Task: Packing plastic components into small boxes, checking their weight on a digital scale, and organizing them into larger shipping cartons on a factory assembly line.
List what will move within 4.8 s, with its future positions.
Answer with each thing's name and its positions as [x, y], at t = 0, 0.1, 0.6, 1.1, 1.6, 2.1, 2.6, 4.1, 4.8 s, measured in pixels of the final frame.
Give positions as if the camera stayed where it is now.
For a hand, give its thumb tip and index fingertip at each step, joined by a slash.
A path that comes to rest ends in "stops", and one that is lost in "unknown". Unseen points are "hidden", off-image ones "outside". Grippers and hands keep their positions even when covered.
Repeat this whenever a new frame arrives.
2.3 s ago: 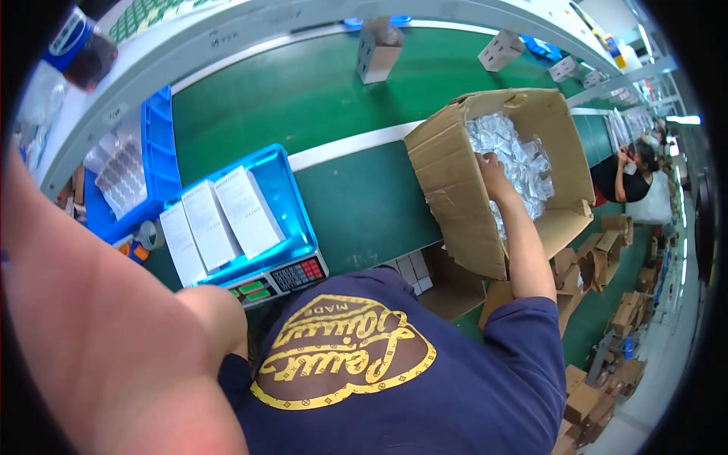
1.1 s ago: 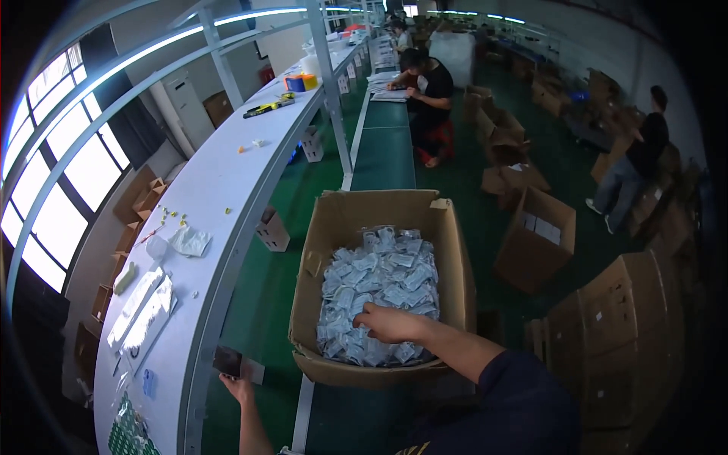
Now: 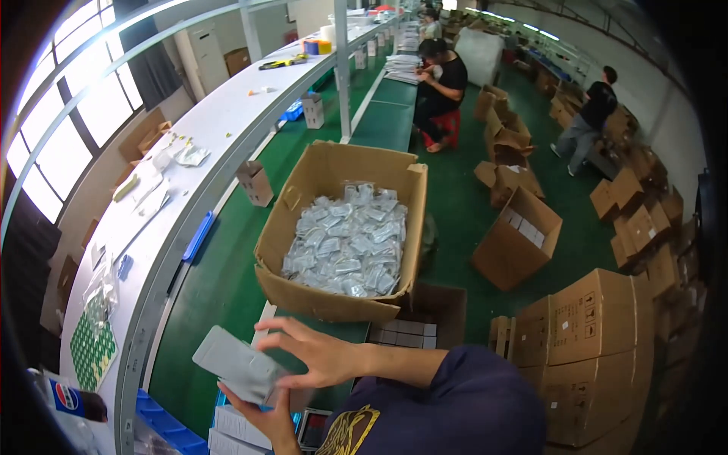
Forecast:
small white product box: [253, 373] [258, 380] [306, 399] [308, 395] [313, 398] [309, 401] [258, 408] hidden hidden
left hand: [284, 385]/[221, 380] [286, 398]/[232, 381] [276, 388]/[267, 378] [281, 392]/[242, 383] [290, 393]/[256, 382] [285, 397]/[260, 388] [267, 415]/[238, 405] [251, 412]/[237, 403] [217, 287]/[202, 276]
right hand: [283, 385]/[260, 350] [297, 404]/[262, 365] [270, 379]/[271, 376] [271, 375]/[262, 380] [278, 384]/[268, 384] [285, 393]/[274, 383] [275, 395]/[261, 363] [311, 271]/[294, 263] [288, 259]/[281, 255]

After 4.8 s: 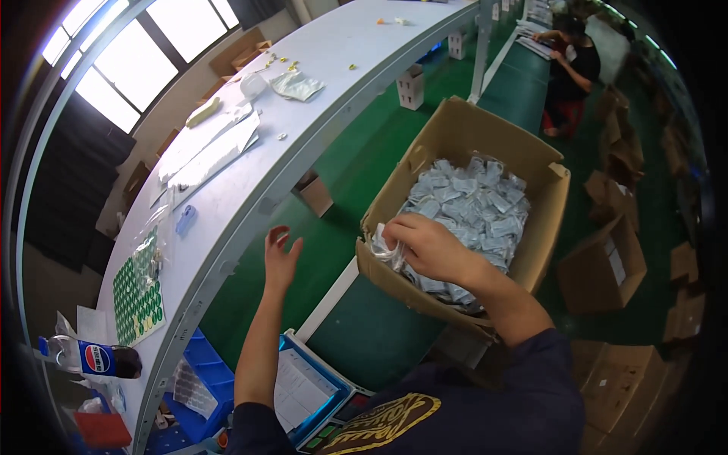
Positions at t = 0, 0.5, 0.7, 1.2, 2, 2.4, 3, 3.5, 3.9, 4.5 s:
small white product box: [314, 193] [311, 214] [304, 227] [281, 315] [324, 422] [346, 422] [353, 422] [354, 421] [351, 421] [285, 420]
bagged white cable: [387, 247] [381, 233] [374, 234] [343, 304] [328, 396] hidden hidden hidden hidden hidden
left hand: [298, 243]/[283, 226] [299, 227]/[285, 211] [305, 251]/[298, 244] [306, 334]/[294, 324] [345, 432]/[293, 399] [350, 402]/[335, 387] [354, 406]/[318, 385] [351, 411]/[298, 381] [349, 416]/[294, 382] [246, 412]/[240, 399]
right hand: [401, 249]/[394, 244] [411, 239]/[404, 239] [407, 243]/[402, 243] [365, 302]/[376, 280] [356, 437]/[337, 398] [336, 393]/[332, 381] [345, 388]/[332, 384] [344, 396]/[330, 386] [334, 394]/[318, 391] [350, 419]/[324, 391]

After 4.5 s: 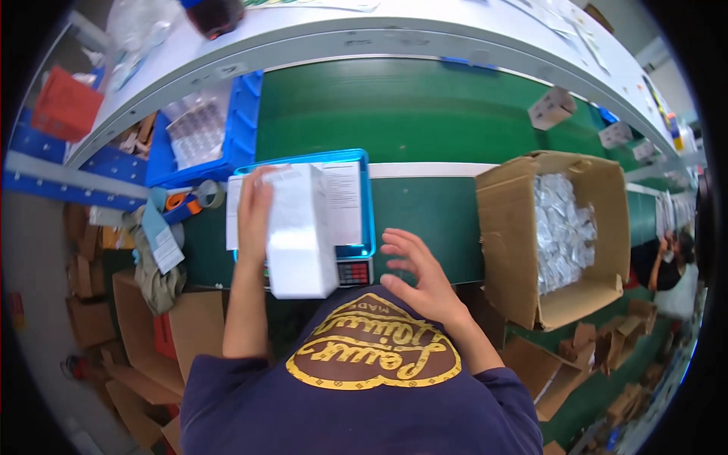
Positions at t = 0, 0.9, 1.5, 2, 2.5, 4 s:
small white product box: [234, 213] [234, 213] [234, 213] [234, 213] [234, 213] [235, 286]
small white product box: [267, 206] [267, 206] [267, 206] [267, 206] [267, 206] [286, 305]
small white product box: [304, 203] [304, 203] [304, 203] [304, 203] [304, 203] [346, 325]
small white product box: [345, 202] [345, 202] [345, 202] [345, 202] [345, 202] [399, 342]
small white product box: [299, 231] [271, 197] [271, 197] [271, 197] [208, 228] [196, 282]
left hand: [269, 187]/[274, 169] [183, 185]/[194, 173] [207, 190]/[212, 183] [200, 193]/[204, 180] [197, 249]/[196, 212] [183, 312]/[195, 252]
right hand: [385, 284]/[386, 235] [344, 304]/[346, 304] [319, 314]/[321, 312] [340, 268]/[342, 268] [269, 258]/[277, 219] [424, 377]/[438, 337]

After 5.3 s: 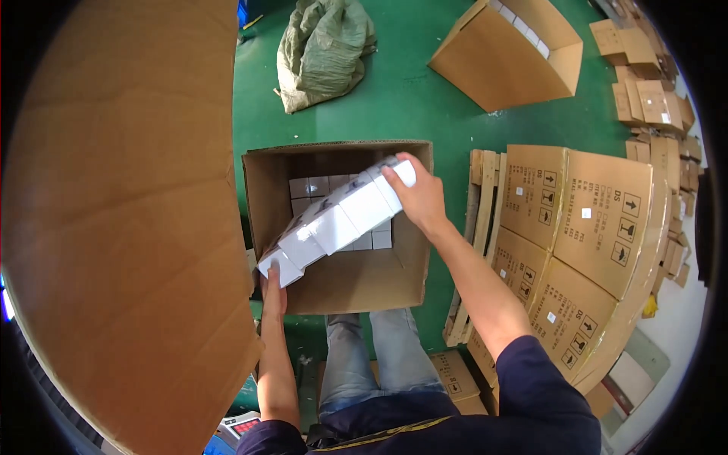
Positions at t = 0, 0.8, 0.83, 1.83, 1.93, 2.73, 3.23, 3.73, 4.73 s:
small white product box: [303, 247] [329, 167] [327, 165] hidden hidden hidden hidden hidden hidden
small white product box: [332, 225] [350, 168] [346, 165] hidden hidden hidden hidden hidden hidden
small white product box: [364, 205] [373, 166] [368, 163] hidden hidden hidden hidden hidden hidden
small white product box: [394, 183] [392, 167] [384, 163] hidden hidden hidden hidden hidden hidden
small white product box: [279, 267] [304, 169] [303, 166] hidden hidden hidden hidden hidden hidden
small white product box: [82, 432] [82, 432] [82, 432] [82, 432] [82, 432] [100, 359] outside outside outside
bagged white cable: hidden hidden hidden hidden hidden [106, 283] hidden outside hidden
left hand: [268, 268]/[271, 254] [294, 165]/[287, 155] [295, 170]/[289, 161] outside outside [100, 346]/[108, 339] [148, 427]/[114, 425] outside outside

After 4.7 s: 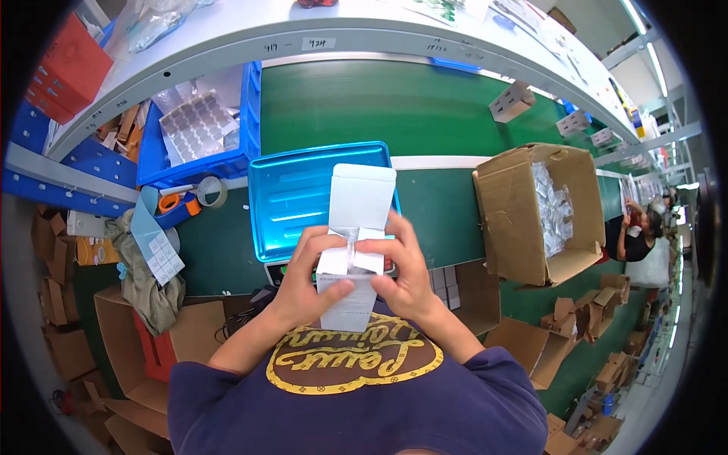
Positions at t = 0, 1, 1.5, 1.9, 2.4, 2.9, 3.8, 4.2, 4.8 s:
small white product box: [351, 271] [350, 273] [287, 200] [281, 199] stops
small white product box: [512, 102] [512, 102] [512, 102] [512, 102] [478, 119] [424, 148] [376, 182] [380, 211] [374, 222]
bagged white cable: hidden hidden hidden hidden [541, 207] [579, 182] [419, 191] [401, 202] [376, 217]
left hand: [357, 288]/[342, 239] [345, 261]/[338, 220] [265, 168]/[260, 153] [381, 128]/[383, 114] [481, 124]/[473, 102] [438, 152]/[437, 108] [389, 230]/[355, 163] [375, 239]/[363, 195] [377, 249]/[356, 204]
right hand: [365, 281]/[361, 246] [351, 259]/[342, 236] [562, 182]/[569, 173] [520, 220]/[521, 221] [539, 209]/[546, 209] [577, 189]/[585, 184] [402, 241]/[415, 220] [392, 243]/[387, 226] [397, 267]/[382, 230]

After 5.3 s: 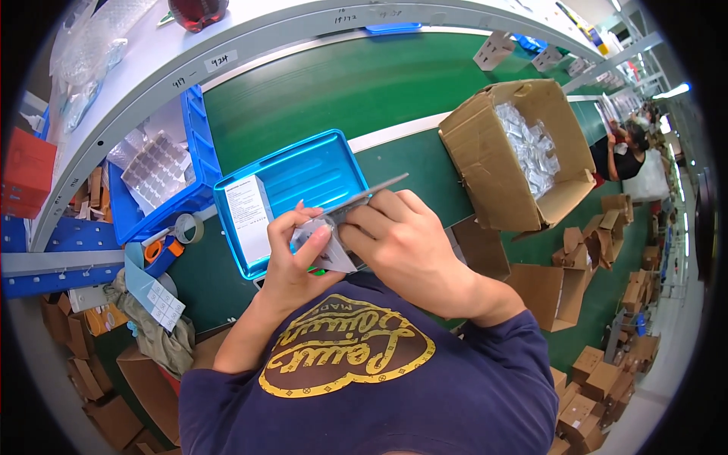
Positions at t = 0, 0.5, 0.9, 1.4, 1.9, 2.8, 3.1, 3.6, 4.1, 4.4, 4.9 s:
small white product box: [336, 233] [339, 235] [327, 233] [327, 234] [322, 224] [328, 223] [328, 229] [329, 246] [353, 262] [351, 272] [325, 218]
bagged white cable: [313, 233] [321, 239] [330, 233] [327, 245] [401, 199] [345, 223] [342, 237] hidden hidden hidden hidden
left hand: [341, 262]/[323, 229] [345, 279]/[338, 260] [337, 267]/[312, 243] [343, 273]/[321, 250] [336, 260]/[301, 232] [347, 265]/[308, 226] [346, 275]/[302, 234] [342, 287]/[319, 235] [354, 269]/[341, 222] [347, 268]/[338, 229] [275, 221]/[252, 193]
right hand: [368, 247]/[350, 228] [367, 261]/[350, 234] [362, 261]/[360, 248] [349, 260]/[340, 243] [392, 217]/[406, 181] [358, 253]/[343, 225] [353, 259]/[342, 230] [352, 283]/[340, 236] [355, 225]/[347, 224] [366, 237]/[345, 230] [323, 192]/[331, 165]

